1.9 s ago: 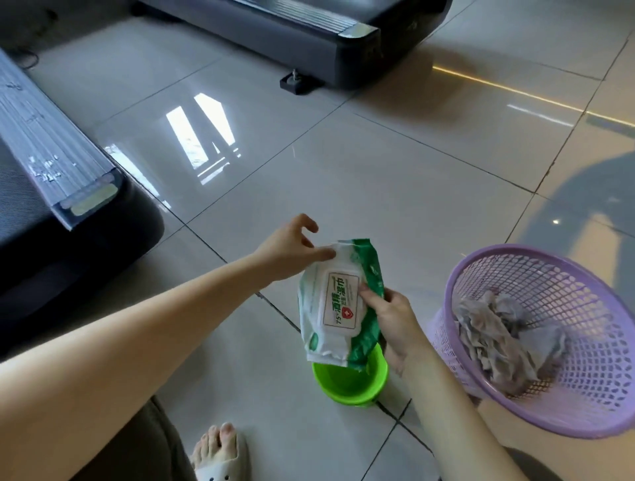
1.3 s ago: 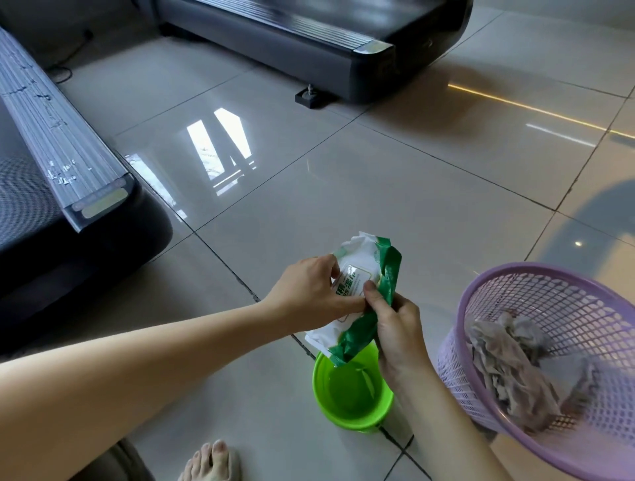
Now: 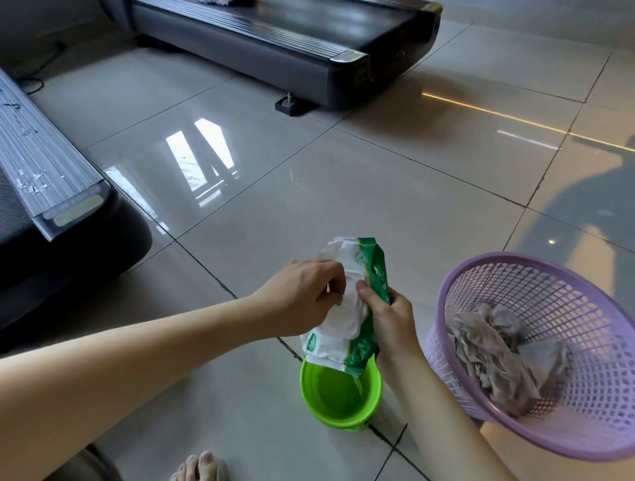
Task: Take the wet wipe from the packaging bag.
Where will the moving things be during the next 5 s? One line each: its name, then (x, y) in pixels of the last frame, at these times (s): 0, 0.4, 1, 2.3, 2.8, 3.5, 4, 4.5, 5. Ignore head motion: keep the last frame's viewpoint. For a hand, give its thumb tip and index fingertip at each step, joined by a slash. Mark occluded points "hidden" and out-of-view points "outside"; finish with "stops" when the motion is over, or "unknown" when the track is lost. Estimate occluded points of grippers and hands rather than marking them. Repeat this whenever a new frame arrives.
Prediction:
green and white wet wipe pack: (347, 304) (358, 299) (350, 294) (354, 302) (362, 308) (347, 296) (355, 298) (358, 295) (350, 310)
white wet wipe: hidden hidden hidden (328, 275) (295, 249) (282, 335) (294, 344) (294, 348) (282, 337)
left hand: (336, 291)/(336, 293) (336, 311)/(332, 304) (338, 291)/(332, 296) (320, 247)/(326, 254) (278, 181)/(282, 188) (340, 284)/(319, 287) (348, 280)/(311, 293) (353, 290)/(339, 297) (340, 313)/(332, 307)
right hand: (355, 283)/(350, 285) (368, 278)/(366, 284) (356, 279)/(352, 283) (360, 292)/(367, 298) (370, 300)/(374, 299) (345, 283)/(346, 280) (354, 288)/(353, 281) (382, 268)/(357, 266) (356, 301)/(353, 290)

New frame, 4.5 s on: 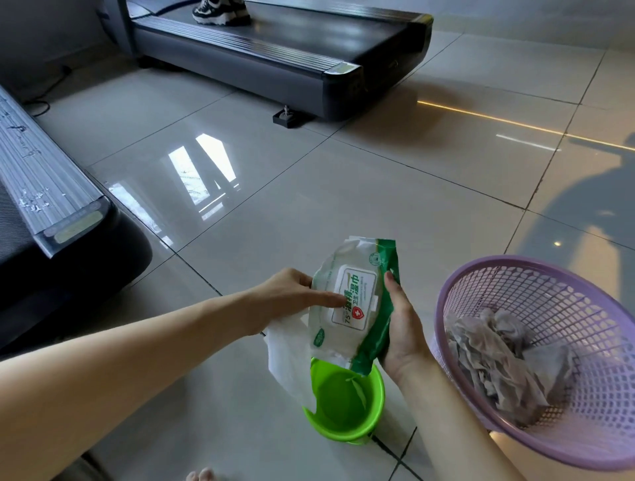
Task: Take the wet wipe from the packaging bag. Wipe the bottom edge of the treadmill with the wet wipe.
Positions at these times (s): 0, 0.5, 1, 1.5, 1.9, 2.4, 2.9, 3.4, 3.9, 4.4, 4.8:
green and white wet wipe pack: (354, 303) (347, 318) (341, 376) (333, 400) hidden hidden hidden hidden hidden hidden hidden
white wet wipe: (291, 359) (280, 348) (282, 350) (258, 321) (164, 293) (43, 266) (33, 233) (87, 192) (86, 191) (136, 229) (151, 241)
left hand: (349, 298)/(336, 306) (337, 321)/(330, 316) (323, 311)/(320, 307) (248, 284)/(272, 271) (119, 275)/(124, 269) (24, 266)/(29, 264) (47, 260)/(49, 263) (65, 244)/(56, 264) (67, 243)/(48, 258) (69, 246)/(58, 261) (66, 245)/(58, 258)
right hand: (378, 275)/(353, 274) (354, 309)/(350, 298) (349, 356)/(348, 355) (273, 339)/(263, 317) (196, 292)/(187, 285) (59, 254)/(40, 249) (33, 237)/(40, 243) (69, 217)/(98, 197) (73, 214)/(90, 200) (136, 210)/(122, 229) (156, 218)/(135, 239)

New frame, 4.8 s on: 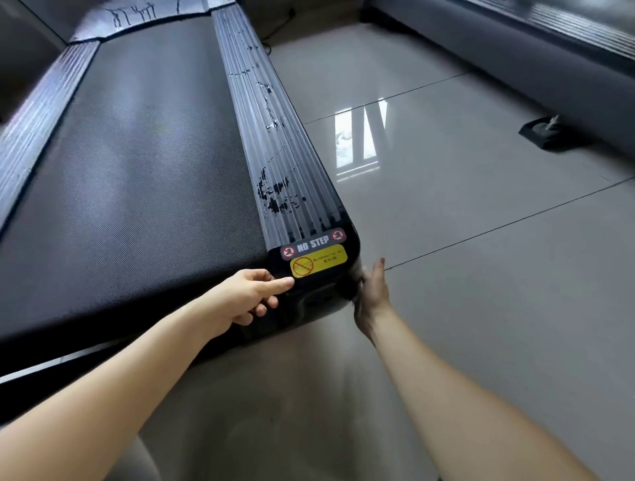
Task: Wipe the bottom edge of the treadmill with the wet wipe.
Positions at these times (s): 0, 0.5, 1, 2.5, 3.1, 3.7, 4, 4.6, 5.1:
white wet wipe: (361, 281) (361, 240) (336, 300) (307, 328) (281, 339) (313, 245) (274, 257) (280, 284) (276, 301)
left hand: (295, 278)/(280, 287) (295, 276)/(281, 287) (296, 276)/(277, 289) (294, 275)/(281, 292) (288, 279)/(280, 290) (284, 281)/(279, 291) (233, 292)/(243, 297) (231, 311)/(228, 311) (244, 308)/(247, 311)
right hand: (380, 258)/(342, 265) (367, 229)/(346, 241) (372, 244)/(332, 256) (318, 305)/(306, 296) (296, 329)/(280, 318) (304, 268)/(305, 260) (277, 300)/(276, 266) (283, 334)/(278, 293) (286, 352)/(276, 325)

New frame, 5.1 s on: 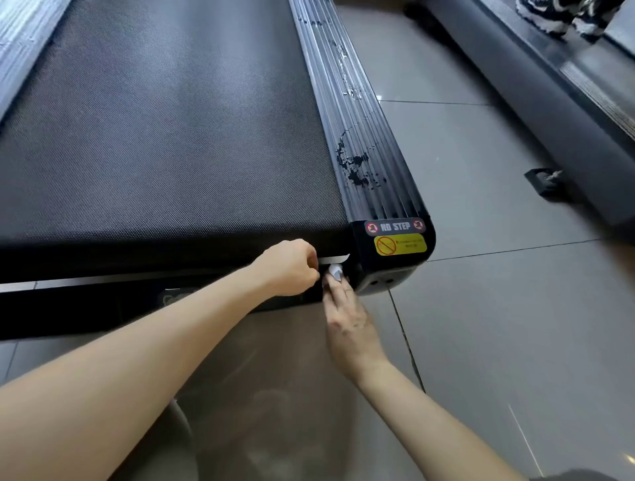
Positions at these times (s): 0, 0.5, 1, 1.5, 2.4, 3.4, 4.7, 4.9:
white wet wipe: (335, 272) (352, 286) (370, 300) (358, 303) (258, 317) (277, 286) (226, 316) (326, 307)
left hand: (312, 272)/(314, 275) (346, 287)/(351, 289) (321, 274)/(319, 274) (314, 271)/(317, 261) (262, 285)/(270, 269) (217, 290)/(220, 283) (194, 314)/(208, 275) (196, 315)/(211, 277)
right hand: (341, 322)/(329, 294) (347, 294)/(350, 293) (364, 305)/(368, 300) (351, 303)/(357, 298) (255, 327)/(264, 321) (284, 289)/(282, 293) (235, 313)/(234, 319) (327, 313)/(324, 307)

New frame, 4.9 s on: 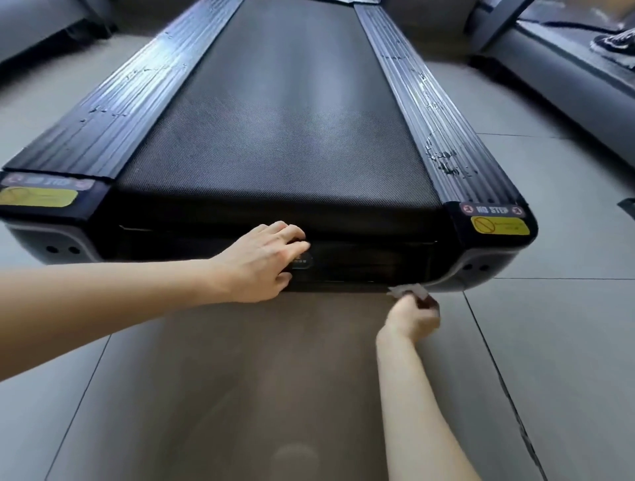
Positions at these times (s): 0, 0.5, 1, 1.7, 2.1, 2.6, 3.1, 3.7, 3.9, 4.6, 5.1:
white wet wipe: (409, 293) (350, 297) (293, 290) (307, 261) (349, 253) (291, 252) (273, 257) (271, 252) (163, 255) (181, 270) (157, 275)
left hand: (290, 275)/(306, 243) (248, 282)/(261, 243) (238, 276)/(242, 256) (231, 265)/(241, 238) (217, 268)/(231, 238) (234, 260)/(234, 247) (260, 257)/(257, 257) (261, 257)/(261, 257) (156, 262)/(161, 260) (187, 279)/(185, 279) (166, 268)/(164, 265)
right hand: (411, 298)/(407, 292) (347, 294)/(350, 291) (290, 295)/(294, 293) (318, 262)/(317, 263) (359, 255)/(359, 256) (306, 261)/(300, 253) (306, 241)/(300, 238) (291, 270)/(292, 253) (287, 268)/(294, 252) (282, 261)/(286, 243) (284, 252)/(284, 237)

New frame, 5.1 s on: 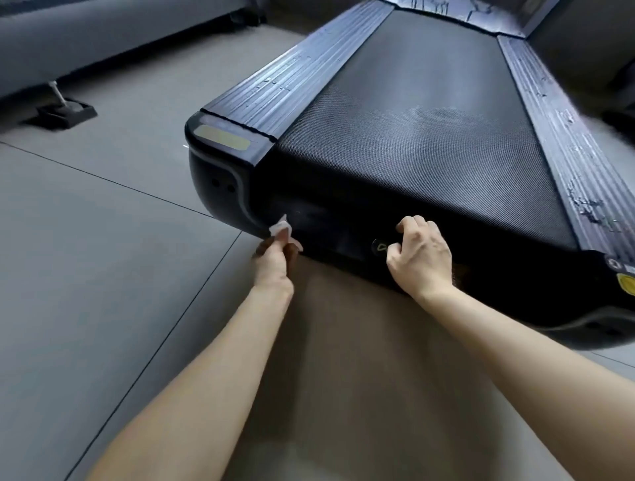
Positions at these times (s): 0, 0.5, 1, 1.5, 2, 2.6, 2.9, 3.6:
white wet wipe: (283, 230) (306, 259) (287, 243) (303, 229) (281, 197) hidden hidden (243, 181)
left hand: (291, 226)/(291, 223) (300, 254)/(307, 256) (294, 240)/(291, 239) (306, 224)/(307, 224) (273, 207)/(273, 207) (260, 197)/(269, 207) (264, 154)/(265, 168) (247, 189)/(237, 195)
right hand: (399, 246)/(400, 233) (377, 244)/(382, 223) (342, 244)/(349, 219) (337, 238)/(346, 217) (346, 235)/(347, 216) (347, 233)/(346, 223) (341, 226)/(343, 219) (298, 224)/(296, 208)

